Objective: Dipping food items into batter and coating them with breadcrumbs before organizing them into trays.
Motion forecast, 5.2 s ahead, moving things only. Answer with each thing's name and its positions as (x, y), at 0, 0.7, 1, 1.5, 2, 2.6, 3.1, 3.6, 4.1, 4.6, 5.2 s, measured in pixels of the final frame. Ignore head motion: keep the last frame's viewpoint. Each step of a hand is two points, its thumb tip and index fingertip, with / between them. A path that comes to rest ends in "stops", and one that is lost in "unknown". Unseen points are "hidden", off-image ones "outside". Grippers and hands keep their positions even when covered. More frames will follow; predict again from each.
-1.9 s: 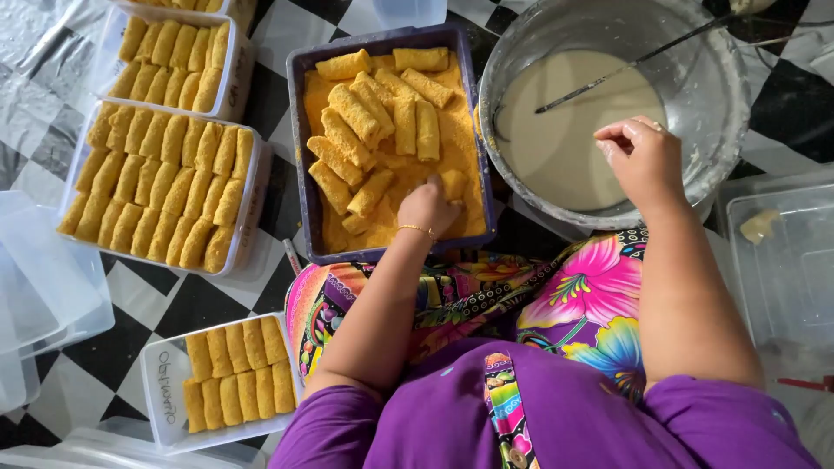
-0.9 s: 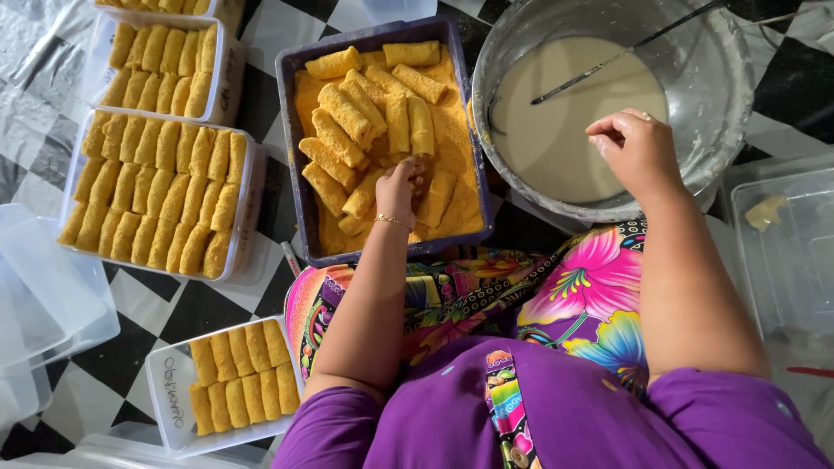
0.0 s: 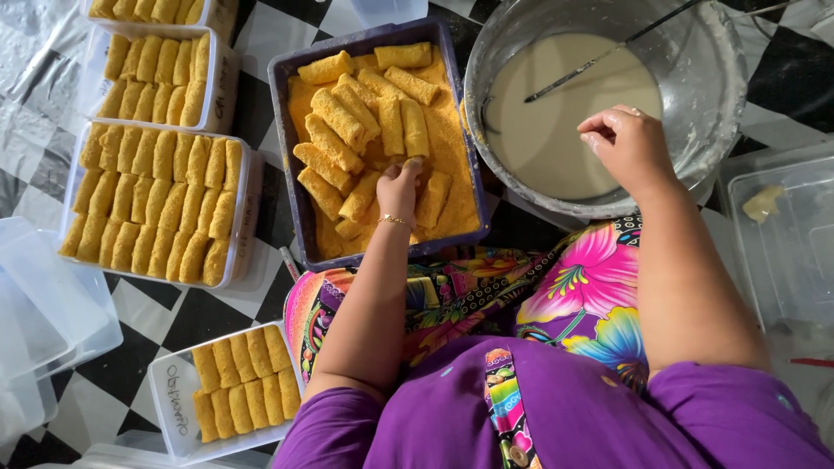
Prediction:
left hand: (418, 160)/(417, 169) (410, 167)/(410, 170) (410, 161)/(409, 167) (417, 165)/(416, 171) (412, 159)/(412, 168) (413, 176)/(413, 176) (478, 203)/(480, 191) (484, 199)/(482, 189) (459, 190)/(472, 173) (415, 160)/(414, 166) (409, 161)/(412, 168)

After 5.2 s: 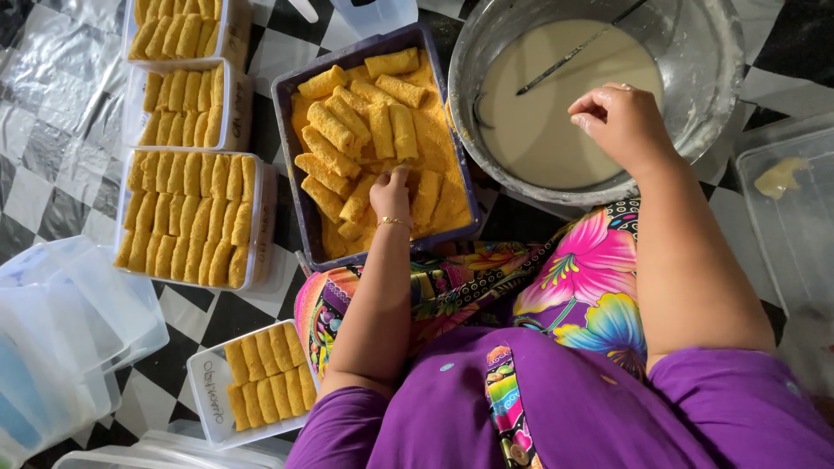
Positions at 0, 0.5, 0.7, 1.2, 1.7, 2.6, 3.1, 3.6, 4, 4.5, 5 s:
pair of breaded rolls: hidden hidden hidden hidden hidden hidden hidden hidden hidden (410, 168) (382, 189)
left hand: (402, 167)/(406, 174) (400, 158)/(406, 168) (398, 159)/(405, 167) (399, 160)/(405, 168) (395, 162)/(404, 172) (457, 196)/(467, 187) (407, 198)/(412, 170) (378, 169)/(388, 166) (407, 153)/(407, 172) (422, 179)/(402, 172) (394, 185)/(369, 175)
right hand: (580, 121)/(576, 116) (578, 122)/(574, 118) (578, 122)/(575, 117) (577, 124)/(574, 119) (577, 124)/(574, 119) (576, 126)/(573, 122) (577, 126)/(574, 121) (578, 128)/(576, 121) (580, 129)/(577, 123) (571, 134)/(570, 126) (564, 128)/(563, 123)

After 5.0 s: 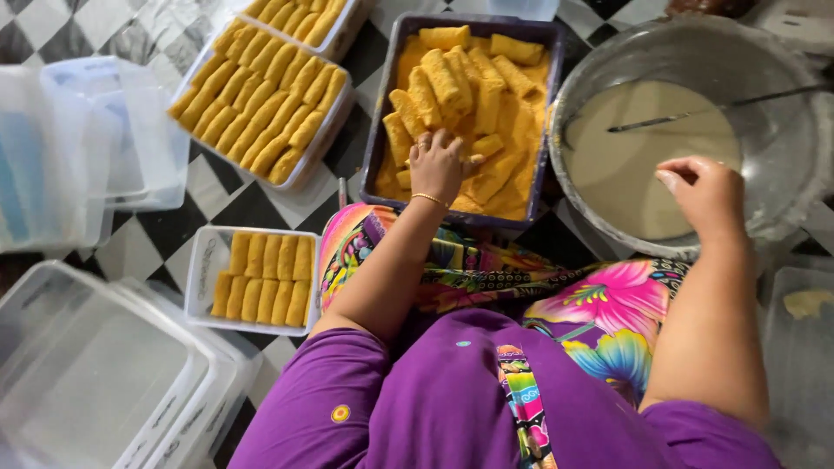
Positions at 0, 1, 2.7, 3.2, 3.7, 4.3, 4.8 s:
clear plastic lid with dough scrap: (800, 358) (800, 358) outside outside outside outside outside
pair of breaded rolls: (467, 162) (487, 173) (466, 161) (466, 160) (456, 166) stops
left hand: (481, 162)/(460, 143) (488, 193)/(475, 174) (471, 173)/(467, 157) stops
right hand: (664, 177)/(664, 173) (644, 179)/(646, 171) outside outside unknown

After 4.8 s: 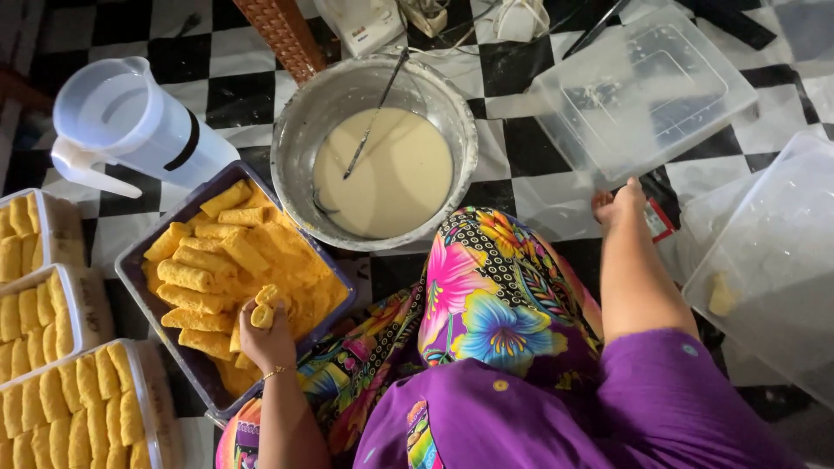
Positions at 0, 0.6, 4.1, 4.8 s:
clear plastic container with flour specks: (644, 99) (682, 78) hidden hidden
pair of breaded rolls: (265, 307) (265, 315) outside outside
left hand: (281, 304)/(262, 300) (282, 313)/(260, 309) outside outside
right hand: (632, 175)/(623, 189) (660, 138)/(655, 145) unknown

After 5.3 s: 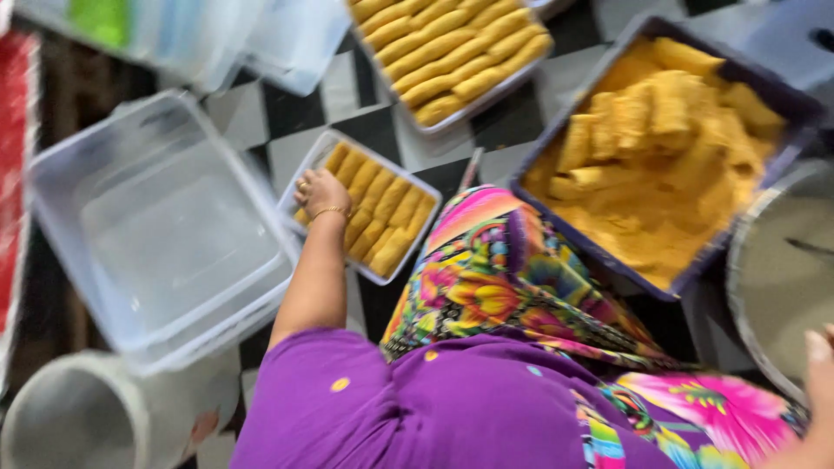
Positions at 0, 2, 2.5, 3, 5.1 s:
pair of breaded rolls: (328, 167) (318, 189) stops
left hand: (338, 192)/(324, 181) (382, 259)/(376, 236) (380, 249)/(374, 227) (386, 248)/(382, 240) (358, 233)/(352, 231)

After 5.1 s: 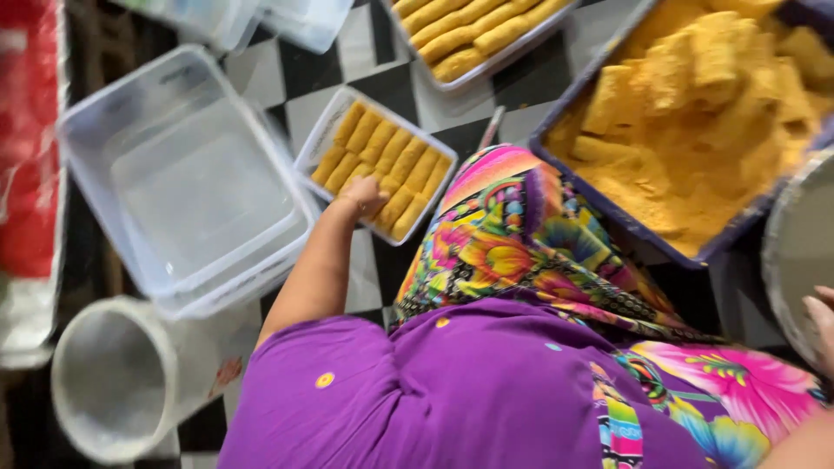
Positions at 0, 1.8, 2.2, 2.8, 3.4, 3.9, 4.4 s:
breaded roll: (607, 152) (378, 156) (348, 193) (360, 191) stops
breaded roll: (607, 100) (607, 100) (607, 100) (620, 94) (552, 101) (328, 180) (340, 189)
left hand: (382, 197)/(375, 195) (376, 173)/(381, 151) (356, 194)/(357, 189) (616, 111)/(592, 95) (546, 126)/(539, 84) (344, 177)/(335, 164) (341, 191)/(341, 172)

